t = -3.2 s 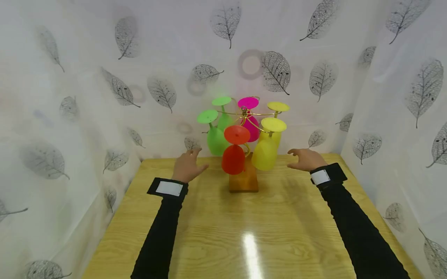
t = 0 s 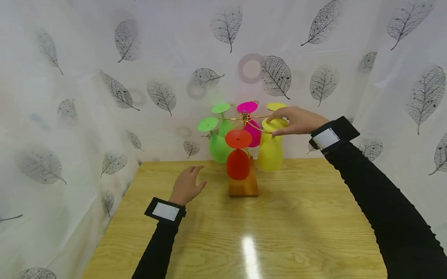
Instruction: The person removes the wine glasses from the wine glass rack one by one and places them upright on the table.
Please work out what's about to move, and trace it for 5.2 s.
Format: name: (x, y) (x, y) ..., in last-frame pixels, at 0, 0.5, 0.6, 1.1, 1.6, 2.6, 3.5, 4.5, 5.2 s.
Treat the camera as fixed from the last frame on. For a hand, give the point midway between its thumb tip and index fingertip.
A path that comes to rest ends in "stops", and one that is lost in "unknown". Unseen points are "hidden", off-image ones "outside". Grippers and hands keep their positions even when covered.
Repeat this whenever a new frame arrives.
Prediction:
yellow plastic wine glass: (271, 148) (260, 147) (258, 145) (269, 141) (293, 153) (253, 193) (233, 204) (230, 185) (231, 188)
right hand: (270, 130) (255, 128) (254, 126) (268, 120) (293, 136) (248, 178) (233, 178) (235, 187) (227, 186)

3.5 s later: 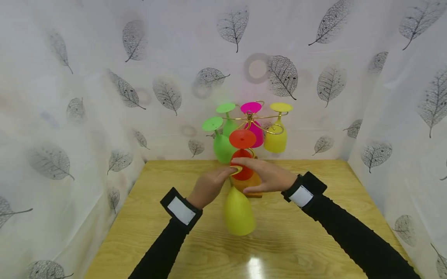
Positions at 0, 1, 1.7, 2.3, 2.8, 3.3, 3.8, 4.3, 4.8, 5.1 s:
yellow plastic wine glass: (237, 205) (234, 186) (235, 189) (195, 172) (192, 166) stops
left hand: (232, 173) (213, 178) (237, 187) (194, 164) (190, 159) (188, 160) (209, 179) (222, 194) (222, 192) (221, 190)
right hand: (237, 178) (239, 188) (231, 186) (262, 192) (304, 188) (306, 187) (298, 185) (294, 119) (272, 107) (274, 107)

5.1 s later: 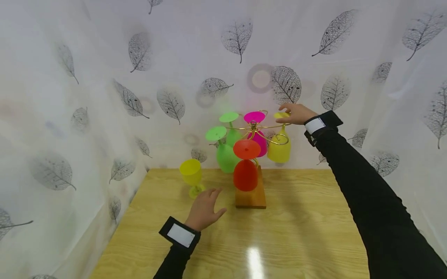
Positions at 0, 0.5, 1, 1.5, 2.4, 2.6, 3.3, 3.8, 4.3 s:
yellow plastic wine glass: (280, 139) (284, 141) (275, 140) (276, 135) (311, 152) (311, 166) (288, 197) (277, 205) (273, 212)
left hand: (224, 199) (225, 196) (223, 196) (220, 197) (225, 200) (225, 200) (263, 190) (278, 192) (267, 183)
right hand: (278, 115) (282, 118) (271, 117) (270, 114) (308, 133) (309, 147) (284, 181) (272, 189) (276, 185)

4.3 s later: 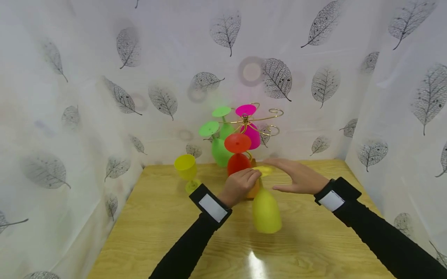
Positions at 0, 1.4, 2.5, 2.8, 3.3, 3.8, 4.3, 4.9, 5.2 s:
yellow plastic wine glass: (265, 203) (278, 179) (271, 185) (299, 160) (307, 164) (308, 165) stops
left hand: (259, 175) (250, 184) (259, 186) (250, 199) (240, 200) (236, 201) (215, 192) (206, 131) (213, 127)
right hand: (268, 177) (283, 177) (266, 174) (295, 149) (305, 150) (307, 153) (290, 160) (273, 191) (275, 195)

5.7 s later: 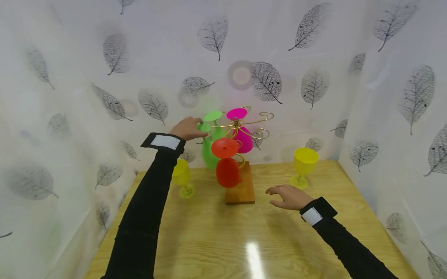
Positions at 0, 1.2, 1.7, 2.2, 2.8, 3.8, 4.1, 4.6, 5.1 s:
green plastic wine glass: (210, 148) (213, 150) (203, 170) (197, 195) (216, 200) (224, 197) (226, 198) (210, 197) (161, 190)
left hand: (205, 129) (213, 133) (200, 153) (196, 177) (214, 183) (221, 191) (216, 192) (203, 199) (170, 195)
right hand: (268, 199) (269, 198) (268, 197) (263, 199) (223, 205) (228, 202) (230, 199) (251, 189) (279, 190)

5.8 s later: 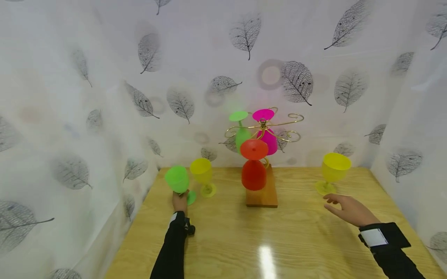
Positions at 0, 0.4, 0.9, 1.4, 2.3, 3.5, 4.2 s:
left hand: (184, 189) (185, 188) (178, 182) (235, 174) (240, 207) (240, 212) (240, 211)
right hand: (323, 204) (323, 204) (318, 200) (315, 189) (229, 115) (235, 121) (236, 119)

